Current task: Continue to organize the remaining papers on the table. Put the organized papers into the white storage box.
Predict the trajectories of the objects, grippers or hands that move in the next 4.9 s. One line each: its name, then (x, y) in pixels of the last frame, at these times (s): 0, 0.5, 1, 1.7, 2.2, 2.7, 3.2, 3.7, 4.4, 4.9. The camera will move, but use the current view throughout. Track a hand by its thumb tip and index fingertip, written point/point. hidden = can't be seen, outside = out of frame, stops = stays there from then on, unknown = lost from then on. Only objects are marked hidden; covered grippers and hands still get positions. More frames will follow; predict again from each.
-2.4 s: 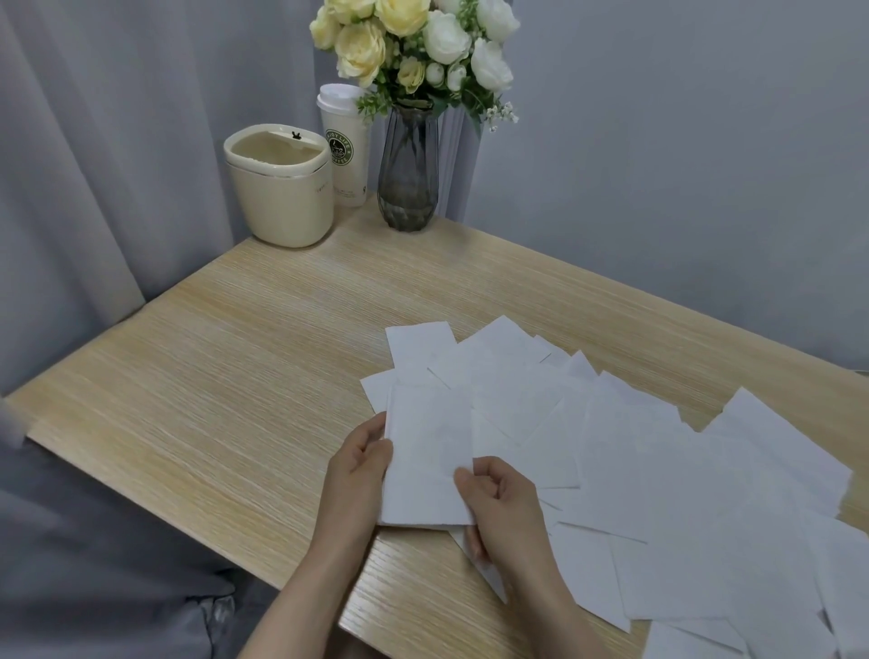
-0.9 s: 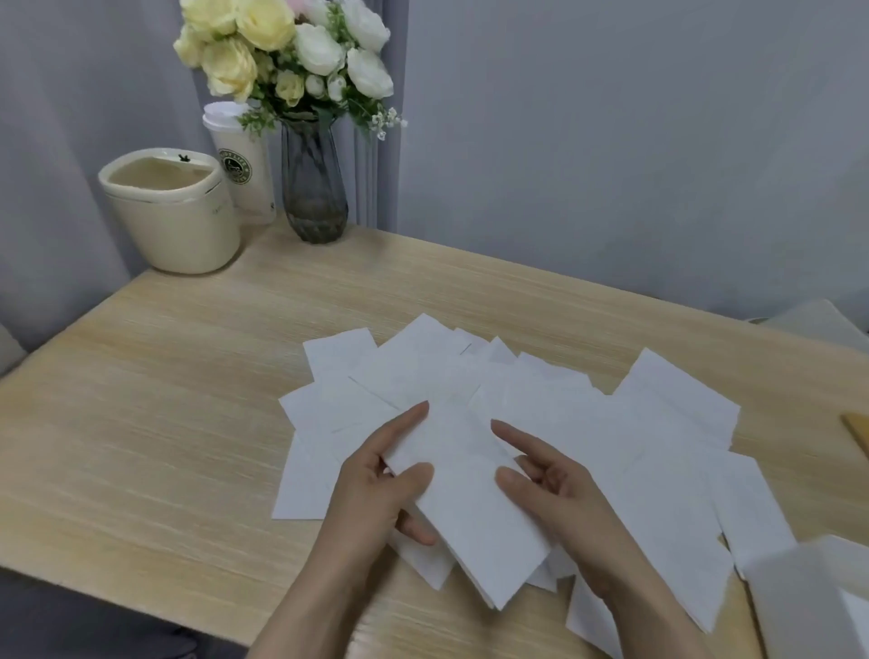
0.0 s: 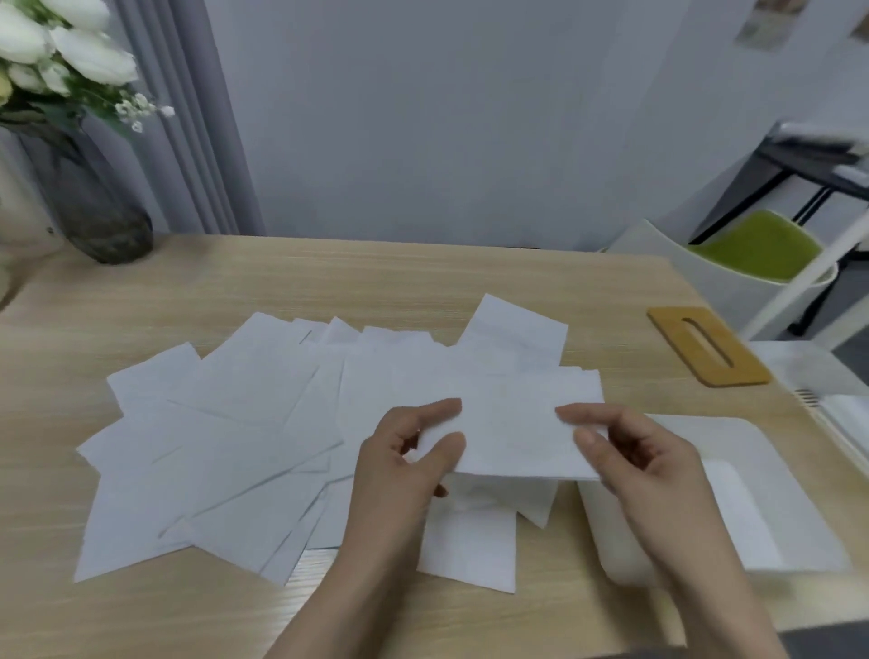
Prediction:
stack of white papers: (513, 424) (694, 466) (722, 502) (712, 513) (698, 514) stops
left hand: (458, 438)/(461, 404) (642, 489)/(638, 440) (674, 514)/(667, 492) (676, 517)/(630, 533) (698, 518)/(628, 514) (705, 521)/(628, 507) (681, 509)/(656, 469) (504, 472)/(505, 432) (403, 478)/(399, 449) (402, 480)/(402, 449)
right hand: (576, 430)/(560, 414) (741, 470)/(740, 461) (774, 498)/(755, 493) (752, 507)/(736, 507) (746, 493)/(723, 529) (746, 495)/(718, 531) (715, 490)/(704, 478) (587, 459)/(571, 435) (461, 461)/(468, 418) (449, 447)/(452, 450)

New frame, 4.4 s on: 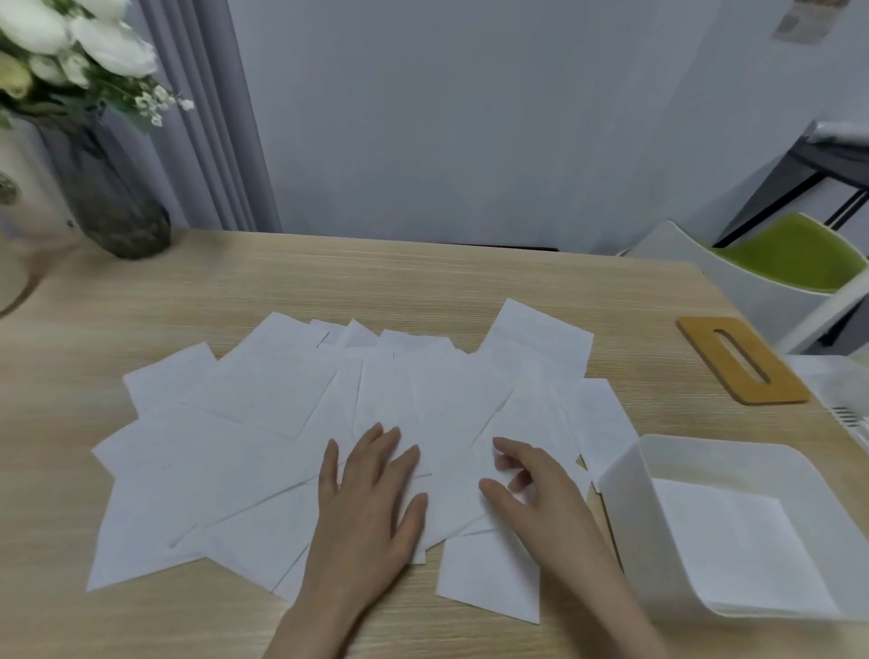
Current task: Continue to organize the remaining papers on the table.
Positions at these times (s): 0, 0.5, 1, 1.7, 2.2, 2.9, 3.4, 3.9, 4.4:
white paper sheet: (455, 455) (457, 452) (473, 465) (470, 469) (415, 484) (361, 477) (351, 481) stops
white paper sheet: hidden hidden hidden hidden (452, 405) (452, 405) (452, 405) (451, 411) (482, 464)
left hand: (421, 494)/(417, 462) (421, 497)/(420, 462) (419, 492)/(417, 456) (438, 472)/(455, 456) (389, 477)/(401, 456) (338, 469)/(347, 449) (324, 470)/(340, 452) stops
right hand: (483, 479)/(490, 433) (469, 462)/(472, 465) (516, 473)/(519, 485) (507, 487)/(504, 498) (457, 498)/(456, 507) (449, 483)/(444, 474) (471, 437)/(488, 409) (472, 432)/(494, 393) (526, 479)/(517, 433)

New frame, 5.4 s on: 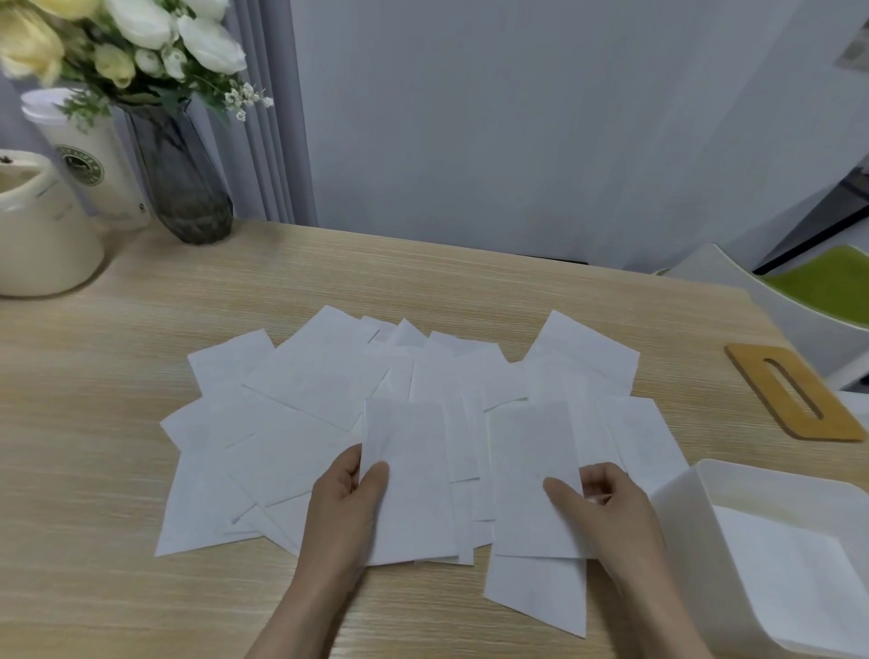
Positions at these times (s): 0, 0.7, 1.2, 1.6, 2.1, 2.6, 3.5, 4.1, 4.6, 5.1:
white paper sheet: (409, 481) (409, 479) (381, 486) hidden hidden hidden hidden hidden hidden hidden
white paper sheet: (539, 478) (554, 465) (441, 469) (405, 481) (404, 478) (401, 478) (405, 489) stops
left hand: (381, 467)/(404, 449) (375, 465)/(397, 451) (371, 458)/(390, 446) (364, 445)/(393, 456) (368, 457)/(390, 458) (370, 455)/(388, 457) (382, 465)/(385, 444) stops
right hand: (545, 483)/(565, 484) (587, 473)/(587, 480) (485, 479)/(479, 486) (455, 481)/(446, 487) (450, 482)/(443, 487) (447, 478)/(439, 488) (540, 465)/(545, 442) (552, 468)/(582, 427) (583, 448)/(566, 443) (559, 481)/(559, 442)

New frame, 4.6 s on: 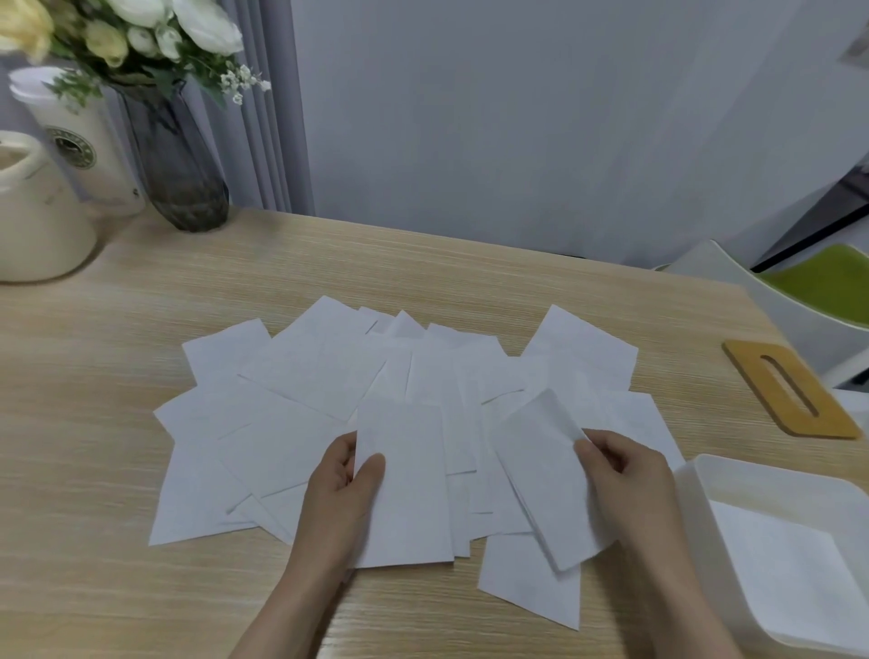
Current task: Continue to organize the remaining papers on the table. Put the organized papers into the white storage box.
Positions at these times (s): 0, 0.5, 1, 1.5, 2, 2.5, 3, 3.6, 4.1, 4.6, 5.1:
white paper sheet: (554, 478) (532, 476) (516, 465) (406, 478) (405, 484) (436, 491) (437, 466) (461, 470) (494, 458) (679, 492) (851, 559)
left hand: (378, 458)/(382, 437) (378, 458)/(383, 437) (363, 456)/(387, 436) (366, 445)/(385, 431) (374, 461)/(381, 433) (411, 453)/(405, 419) (405, 447)/(376, 409) (414, 445)/(396, 409) (430, 436)/(403, 384) (580, 473)/(593, 440) (747, 537)/(737, 482)
right hand: (581, 442)/(564, 437) (556, 475)/(556, 436) (552, 460)/(551, 452) (454, 483)/(442, 467) (453, 477)/(451, 453) (470, 467)/(473, 424) (465, 486)/(504, 423) (513, 480)/(491, 457) (552, 463)/(547, 415) (726, 492)/(718, 469) outside

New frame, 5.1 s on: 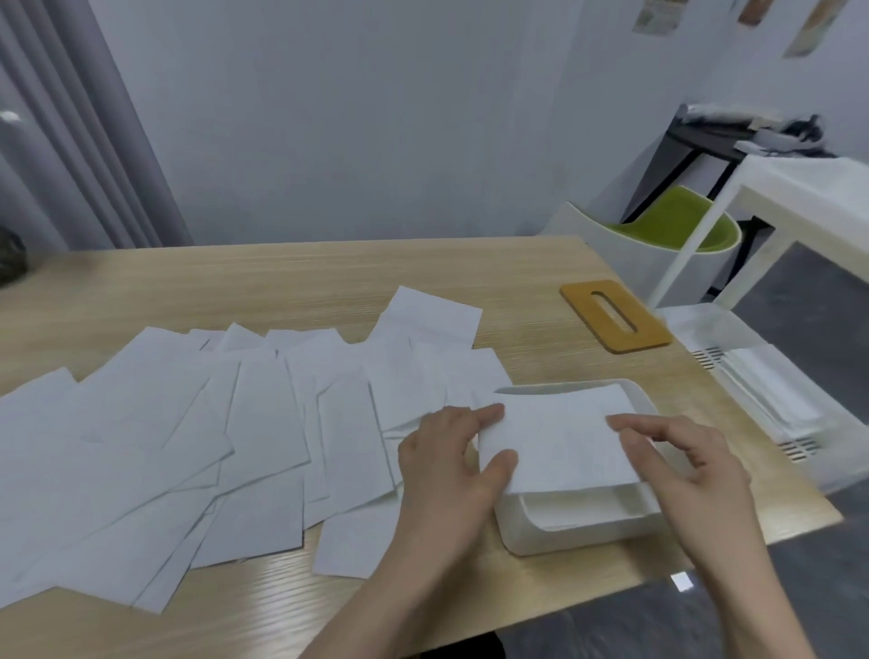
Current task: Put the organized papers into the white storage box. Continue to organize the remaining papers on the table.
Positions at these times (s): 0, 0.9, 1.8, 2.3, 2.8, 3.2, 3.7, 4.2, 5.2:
white paper sheet: (557, 439) (594, 464) (584, 473) (577, 470) (577, 470) (577, 470) (577, 470) (577, 470) hidden
white paper sheet: hidden hidden hidden hidden hidden (355, 433) (352, 435) (355, 430) (58, 510)
left hand: (513, 448)/(511, 403) (534, 457)/(542, 456) (532, 463)/(527, 495) (523, 454)/(526, 424) (351, 453)/(361, 414) (272, 455)/(280, 424) (261, 458)/(279, 425) (276, 431)/(274, 402) (17, 518)/outside
right hand: (617, 432)/(610, 409) (647, 460)/(631, 454) (635, 473)/(628, 477) (604, 461)/(603, 442) (435, 438)/(424, 401) (360, 440)/(379, 392) (368, 430)/(369, 452) (377, 409)/(365, 417) (146, 464)/(153, 407)

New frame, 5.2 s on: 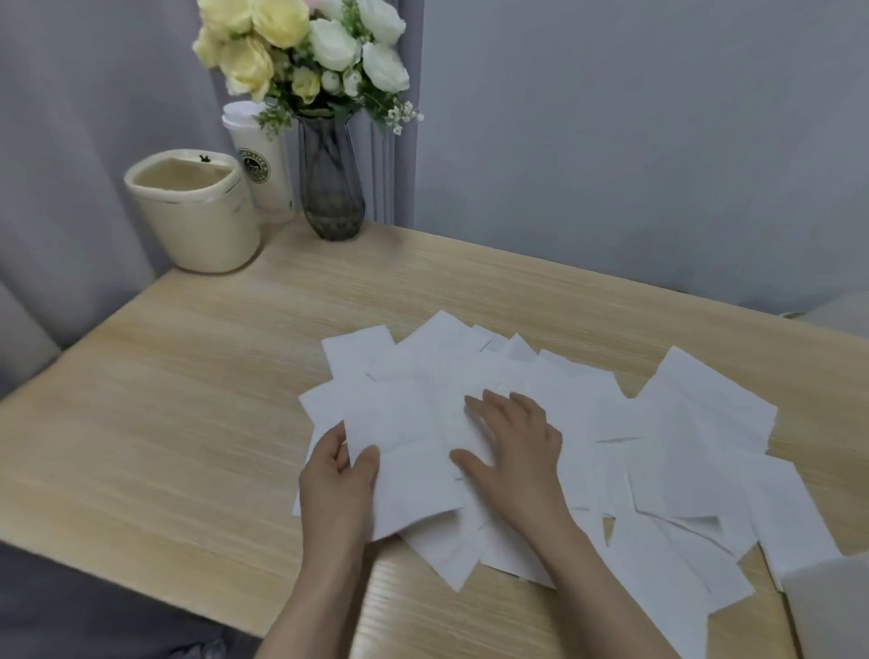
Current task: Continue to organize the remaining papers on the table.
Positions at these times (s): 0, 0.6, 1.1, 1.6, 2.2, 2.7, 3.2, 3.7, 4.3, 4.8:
white paper sheet: (401, 459) (377, 456) (380, 453) (384, 456) (409, 469) hidden hidden hidden hidden hidden
white paper sheet: (459, 408) (451, 413) (485, 424) (480, 440) (519, 422) (415, 470) (412, 469) (408, 466) (373, 460) (374, 461)
white paper sheet: hidden hidden hidden hidden hidden hidden (479, 413) (479, 413) (479, 413) (462, 433)
left hand: (371, 451)/(372, 417) (349, 454)/(347, 422) (350, 456)/(345, 423) (353, 462)/(351, 427) (379, 458)/(377, 425) (371, 448)/(385, 433) (364, 440)/(385, 429) (379, 460)/(386, 436) (341, 458)/(347, 435) (345, 457)/(349, 433)
right hand: (454, 445)/(465, 395) (453, 431)/(460, 421) (499, 478)/(505, 486) (476, 480)/(501, 450) (552, 433)/(549, 447) (449, 471)/(445, 487) (443, 471)/(440, 487) (472, 456)/(466, 454) (449, 427)/(449, 380) (478, 421)/(495, 429)

